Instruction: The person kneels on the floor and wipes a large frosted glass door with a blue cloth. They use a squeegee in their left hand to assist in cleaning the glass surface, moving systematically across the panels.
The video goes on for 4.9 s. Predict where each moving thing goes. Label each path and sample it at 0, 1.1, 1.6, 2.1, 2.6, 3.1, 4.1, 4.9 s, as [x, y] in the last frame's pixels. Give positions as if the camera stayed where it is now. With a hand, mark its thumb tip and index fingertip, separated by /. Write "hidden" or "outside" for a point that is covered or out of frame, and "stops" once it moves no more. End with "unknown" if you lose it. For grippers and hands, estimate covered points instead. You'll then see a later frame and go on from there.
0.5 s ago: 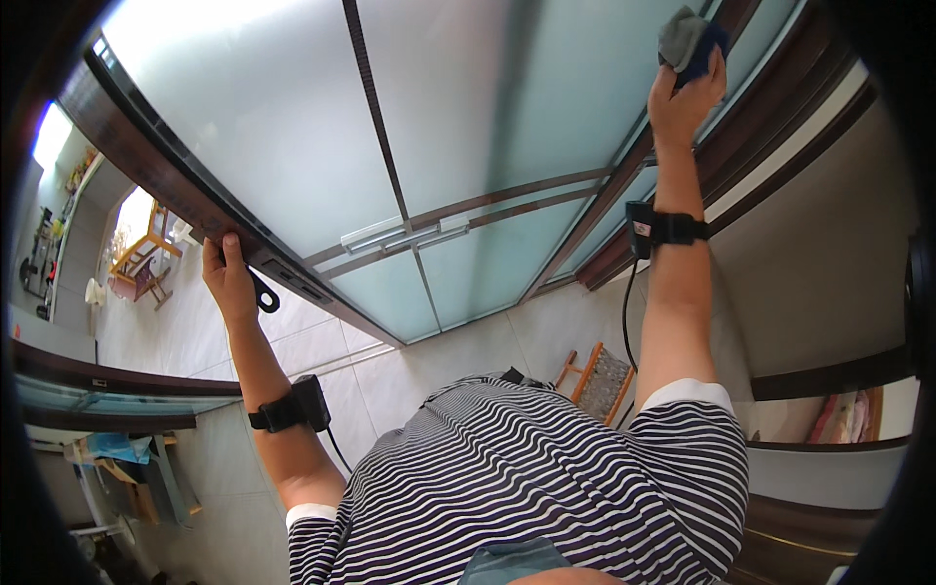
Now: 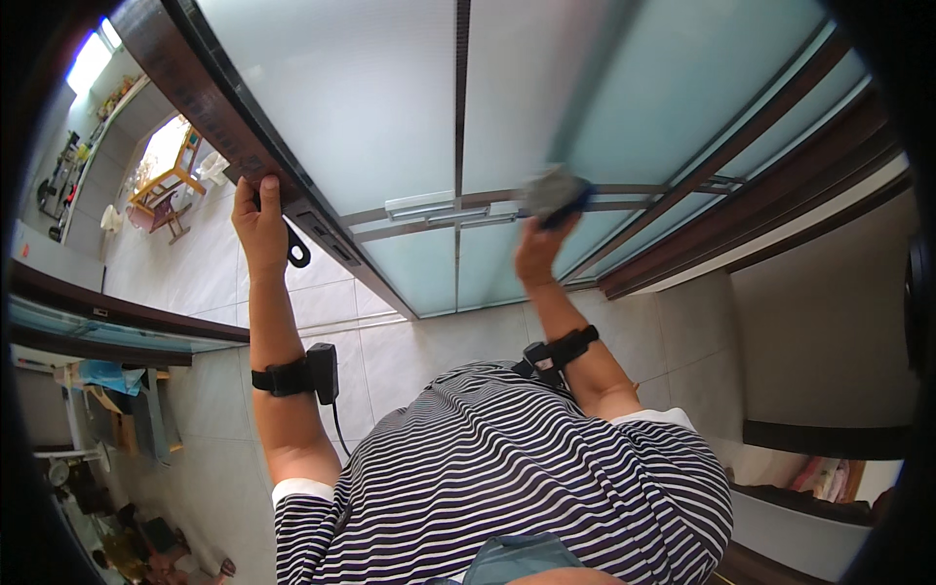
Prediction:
blue and gray cloth: [556, 196] [409, 153] [715, 27] [387, 130] outside outside [428, 323] hidden
metal scraper with black handle: [273, 219] [269, 211] [269, 214] [278, 205] [275, 203] [278, 202] [274, 175] [303, 168]
left hand: [269, 177]/[271, 170] [277, 172]/[278, 165] [279, 171]/[281, 163] [284, 169]/[283, 158] [287, 168]/[283, 156] [288, 168]/[286, 155] [294, 150]/[294, 136] [328, 175]/[306, 144]
right hand: [518, 215]/[548, 189] [417, 171]/[403, 154] [711, 40]/[758, 48] [396, 144]/[370, 130] outside outside [419, 321]/[399, 308] [354, 366]/[334, 364]

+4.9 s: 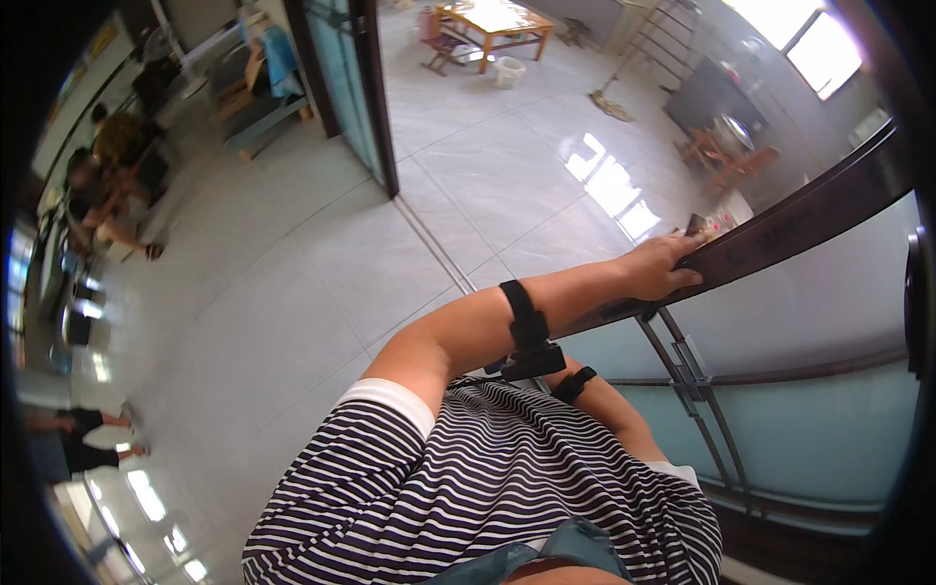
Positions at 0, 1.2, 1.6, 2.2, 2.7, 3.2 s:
blue and gray cloth: hidden [403, 72] outside [382, 33] outside outside
metal scraper with black handle: [684, 237] hidden outside outside outside outside
left hand: [693, 270]/[702, 229] outside outside outside outside outside
right hand: [486, 345]/[475, 323] [411, 64]/[421, 56] outside [377, 29]/[388, 23] outside outside

